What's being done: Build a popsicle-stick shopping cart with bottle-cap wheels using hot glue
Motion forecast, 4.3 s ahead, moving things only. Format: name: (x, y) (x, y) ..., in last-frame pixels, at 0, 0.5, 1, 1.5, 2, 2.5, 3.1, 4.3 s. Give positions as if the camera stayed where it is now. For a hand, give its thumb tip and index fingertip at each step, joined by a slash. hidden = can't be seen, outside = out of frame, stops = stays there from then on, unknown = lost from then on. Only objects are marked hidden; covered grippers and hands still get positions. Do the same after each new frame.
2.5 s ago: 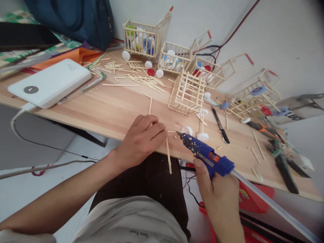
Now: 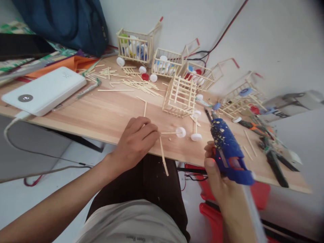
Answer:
blue hot glue gun: (227, 147) (253, 145) (243, 141) (252, 148) stops
stick axle with white cap wheels and angled strut: (162, 134) (163, 131) (159, 136) (131, 141) (101, 118) (71, 105) (100, 126) (152, 139)
angled wooden stick strut: (145, 107) (145, 107) (145, 107) (145, 107) (145, 107) (145, 107) (145, 108) (205, 147)
stick axle with two white cap wheels: (196, 126) (196, 126) (196, 126) (178, 125) (196, 123) stops
left hand: (156, 138)/(159, 137) (159, 134)/(164, 135) (153, 136)/(156, 138) (124, 141)/(127, 144) (95, 123)/(94, 122) (66, 111)/(58, 108) (89, 130)/(93, 130) (143, 140)/(146, 142)
right hand: (205, 158)/(209, 148) (250, 152)/(250, 145) (244, 143)/(247, 142) (172, 121)/(170, 127) (178, 133)/(175, 135) (171, 121)/(167, 124) (150, 117)/(150, 117) (187, 143)/(182, 140)

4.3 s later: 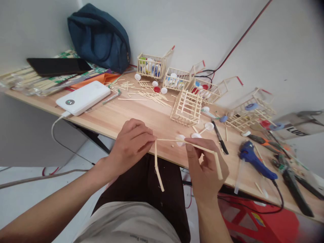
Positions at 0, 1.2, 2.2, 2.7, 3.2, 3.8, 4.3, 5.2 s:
stick axle with white cap wheels and angled strut: (161, 140) (170, 143) (172, 143) (172, 143) (172, 145) (172, 147) stops
angled wooden stick strut: (205, 149) (199, 148) (198, 147) (196, 146) (194, 144) (189, 135) (185, 137) (186, 134)
left hand: (153, 141)/(155, 142) (162, 142)/(164, 144) (163, 141)/(166, 143) (164, 141)/(167, 143) (164, 141)/(166, 144) (162, 145)/(164, 146) stops
right hand: (190, 146)/(187, 143) (186, 146)/(181, 144) (186, 146)/(181, 143) (186, 146)/(181, 144) (185, 146)/(181, 146) (184, 144)/(181, 146) (183, 142)/(184, 148) (184, 140)/(184, 146)

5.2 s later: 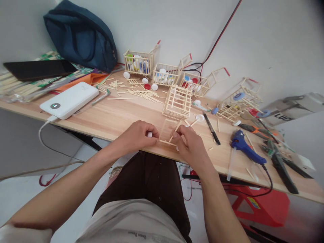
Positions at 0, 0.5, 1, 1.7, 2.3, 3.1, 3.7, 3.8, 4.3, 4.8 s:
stick axle with white cap wheels and angled strut: (165, 142) (169, 137) (171, 134) (171, 133) (172, 132) (173, 129) (174, 128) (173, 127) (176, 120) (176, 117)
angled wooden stick strut: (176, 128) (180, 123) (180, 122) (181, 121) (181, 119) (183, 116) (184, 116) (183, 116) (187, 108) (187, 105)
left hand: (155, 141)/(157, 142) (160, 135)/(159, 136) (162, 132)/(161, 135) (162, 132)/(162, 135) (164, 131)/(163, 133) (165, 128)/(164, 131) (167, 127)/(164, 130) (168, 127)/(165, 129) (169, 119)/(167, 122) (169, 115)/(167, 117)
right hand: (174, 134)/(175, 140) (178, 127)/(179, 136) (179, 126)/(180, 134) (181, 125)/(178, 133) (181, 126)/(178, 132) (181, 124)/(180, 131) (182, 124)/(180, 130) (182, 124)/(181, 130) (185, 116)/(184, 118) (185, 113)/(184, 116)

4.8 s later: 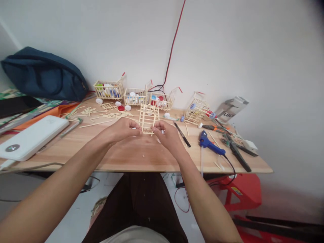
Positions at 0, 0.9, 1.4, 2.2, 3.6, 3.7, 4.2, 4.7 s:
stick axle with white cap wheels and angled strut: (147, 133) (149, 135) (148, 137) (147, 142) (145, 142) (145, 142) (146, 142) (149, 143)
angled wooden stick strut: (154, 122) (154, 125) (154, 126) (152, 130) stops
left hand: (140, 133)/(141, 135) (142, 136)/(142, 138) (141, 137)/(141, 141) (138, 142)/(139, 145) (138, 141)/(139, 144) (138, 141)/(139, 144) (138, 139)/(141, 141) (148, 140)/(148, 143)
right hand: (153, 128)/(154, 131) (155, 131)/(154, 133) (157, 131)/(155, 134) (153, 134)/(154, 138) stops

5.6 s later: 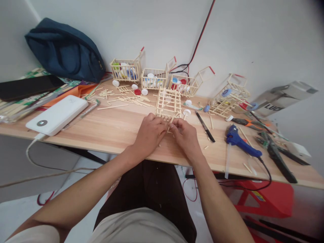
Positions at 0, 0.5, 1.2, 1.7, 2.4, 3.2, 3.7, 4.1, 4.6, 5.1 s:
left hand: (169, 130)/(165, 135) (169, 131)/(166, 135) (168, 130)/(166, 134) (168, 129)/(165, 133) (172, 122)/(172, 124) stops
right hand: (171, 125)/(171, 128) (171, 125)/(171, 128) (172, 125)/(171, 128) (173, 125)/(173, 129) (172, 126)/(169, 125) (211, 127)/(202, 128) (254, 136)/(246, 134) (255, 140)/(248, 141) (213, 121)/(216, 125) (201, 131)/(198, 133)

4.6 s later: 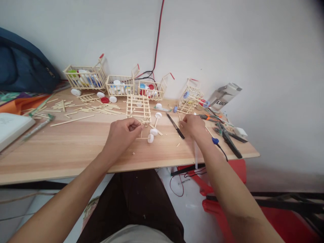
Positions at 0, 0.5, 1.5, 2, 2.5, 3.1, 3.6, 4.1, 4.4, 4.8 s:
short wooden stick: hidden hidden hidden hidden (59, 104) (152, 143) (143, 142) stops
right hand: (181, 121)/(184, 124) (171, 132)/(169, 134) (97, 106)/(97, 109) (87, 106)/(91, 109) (68, 103)/(69, 106) (156, 144)/(156, 143) (149, 146)/(148, 147) stops

